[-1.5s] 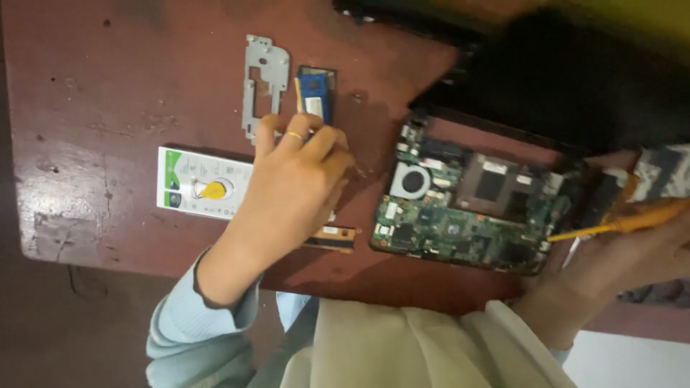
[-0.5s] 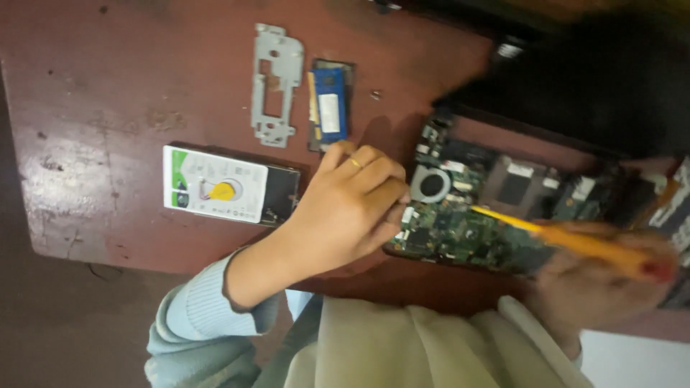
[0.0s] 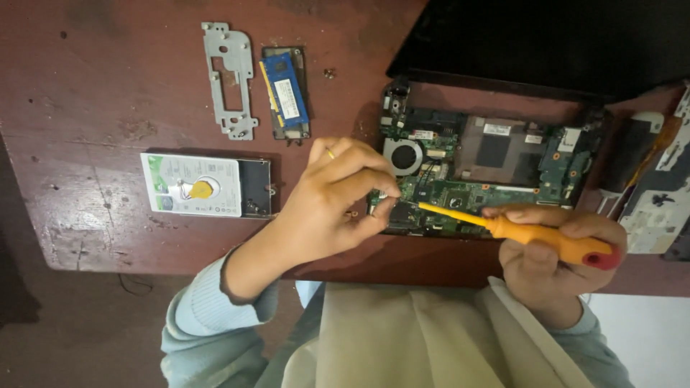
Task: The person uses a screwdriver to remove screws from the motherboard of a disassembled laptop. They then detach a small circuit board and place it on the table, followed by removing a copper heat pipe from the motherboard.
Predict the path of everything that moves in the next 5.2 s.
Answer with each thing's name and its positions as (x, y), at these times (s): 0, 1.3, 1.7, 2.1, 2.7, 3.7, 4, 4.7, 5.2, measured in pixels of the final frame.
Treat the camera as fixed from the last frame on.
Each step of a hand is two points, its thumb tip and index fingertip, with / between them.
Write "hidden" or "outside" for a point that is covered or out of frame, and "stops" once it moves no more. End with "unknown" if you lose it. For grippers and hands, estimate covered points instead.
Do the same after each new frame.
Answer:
yellow-orange screwdriver with red cap: (528, 235) (544, 223) (507, 214) (491, 217) (454, 217) (462, 212) (465, 219) (460, 225) (457, 219)
left hand: (395, 196)/(394, 196) (387, 196)/(396, 161) (386, 193)/(403, 165) (381, 195)/(397, 167) (379, 196)/(400, 168) (458, 227)/(462, 201) (457, 243)/(473, 189) (451, 235)/(459, 196) (451, 238)/(448, 201)
right hand: (541, 248)/(567, 227) (544, 246)/(643, 235) (494, 227)/(572, 211) (478, 228)/(545, 208) (416, 213)/(459, 218) (446, 251)/(468, 217) (438, 237)/(484, 217) (416, 281)/(452, 208) (421, 260)/(481, 239)

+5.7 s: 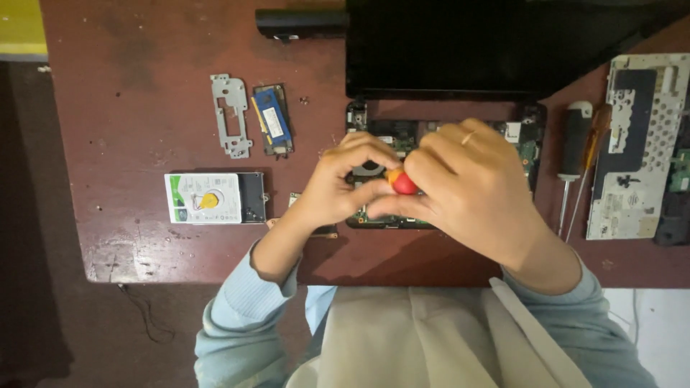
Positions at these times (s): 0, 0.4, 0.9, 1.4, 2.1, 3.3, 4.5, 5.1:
yellow-orange screwdriver with red cap: (400, 180) (393, 186) (396, 185) (394, 189) (397, 184) (417, 193) (561, 185) (548, 174)
left hand: (396, 194)/(399, 169) (396, 199)/(399, 169) (399, 202)/(397, 166) (402, 199)/(406, 164) (356, 168)/(369, 134) (354, 152)/(363, 146) (370, 166)/(374, 144) (363, 167)/(369, 143)
right hand: (362, 215)/(412, 171) (353, 203)/(413, 188) (363, 209)/(416, 188) (396, 194)/(398, 189) (407, 203)/(400, 208) (374, 191)/(406, 184) (578, 152)/(579, 140) (569, 155)/(566, 153)

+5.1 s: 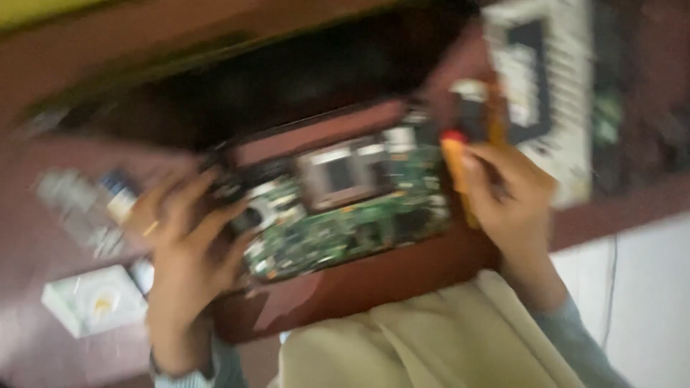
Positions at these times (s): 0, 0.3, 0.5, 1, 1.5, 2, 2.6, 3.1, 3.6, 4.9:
left hand: (249, 228)/(244, 203) (251, 224)/(240, 198) (228, 220)/(228, 201) (230, 219)/(226, 201) (218, 207)/(225, 200) (222, 210)/(232, 205) (227, 213)/(235, 203) (225, 208)/(232, 205) (220, 227)/(229, 205) (207, 226)/(193, 212)
right hand: (467, 163)/(465, 157) (344, 237)/(339, 229) (255, 244)/(249, 239) (257, 235)/(253, 236) (238, 231)/(248, 238) (233, 235)/(242, 236) (256, 243)/(253, 233) (248, 239)/(251, 237) (281, 222)/(282, 215) (252, 197)/(248, 194)

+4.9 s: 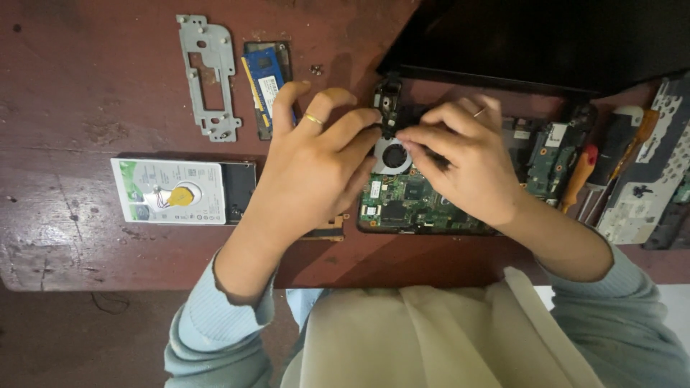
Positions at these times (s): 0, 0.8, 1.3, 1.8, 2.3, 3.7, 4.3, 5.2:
left hand: (376, 151)/(373, 131) (387, 163)/(382, 135) (390, 165)/(386, 141) (385, 167)/(375, 150) (384, 170)/(378, 150) (418, 166)/(414, 158) (451, 241)/(448, 128) (276, 61)/(282, 73)
right hand: (402, 140)/(402, 135) (415, 158)/(421, 149) (411, 156)/(411, 144) (402, 160)/(400, 148) (421, 168)/(413, 164) (527, 217)/(521, 203) (493, 231)/(506, 225) (512, 227)/(543, 214)

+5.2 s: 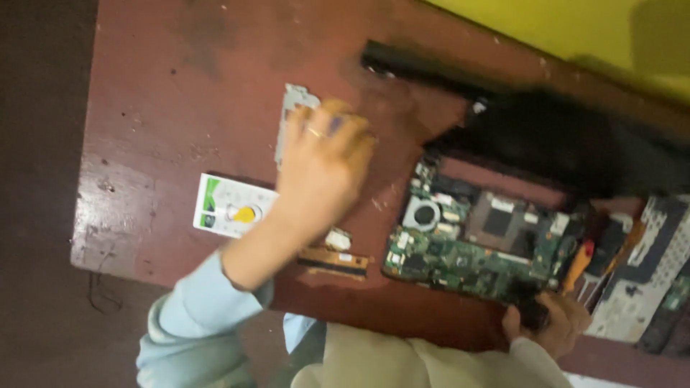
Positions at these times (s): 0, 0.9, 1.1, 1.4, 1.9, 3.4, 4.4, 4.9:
yellow-orange screwdriver with red cap: (577, 269) (577, 269) (577, 269) (576, 270) outside (614, 339) (533, 242) (511, 251)
left hand: (362, 141)/(361, 148) (373, 166)/(376, 163) (451, 222)/(454, 223) (518, 272)/(529, 273) (542, 290)/(544, 289) (503, 275)/(504, 283) (434, 215)/(437, 212) (437, 217)/(452, 199)
right hand: (514, 306)/(543, 300) (520, 309)/(535, 301) (562, 302)/(581, 301) (566, 279)/(584, 269) outside (608, 335)/(631, 332) (506, 231)/(535, 228) (475, 222)/(508, 241)

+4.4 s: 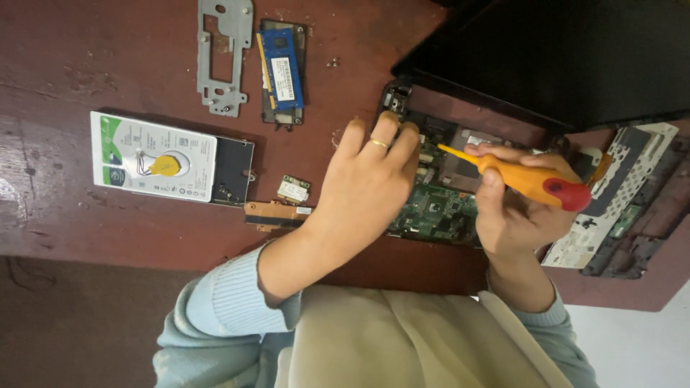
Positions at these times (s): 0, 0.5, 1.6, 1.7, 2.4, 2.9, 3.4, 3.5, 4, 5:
yellow-orange screwdriver with red cap: (520, 179) (494, 190) (528, 190) (520, 194) (509, 188) (516, 186) (510, 180) (517, 182) (504, 170) (607, 217)
left hand: (404, 154)/(407, 151) (408, 157)/(426, 133) (505, 198)/(515, 166) (488, 185)/(514, 158) (485, 192)/(509, 146) (491, 193)/(523, 145) (480, 178)/(516, 152) (493, 200)/(515, 147) (408, 162)/(421, 121) (339, 106)/(345, 98)
right hand: (488, 168)/(520, 163) (452, 160)/(489, 179) (490, 192)/(557, 154) (508, 232)/(529, 168) (514, 207)/(522, 187) (520, 199)/(526, 190) (507, 196)/(521, 188) (502, 190)/(520, 184) (482, 181)/(492, 169) (685, 220)/(687, 209)

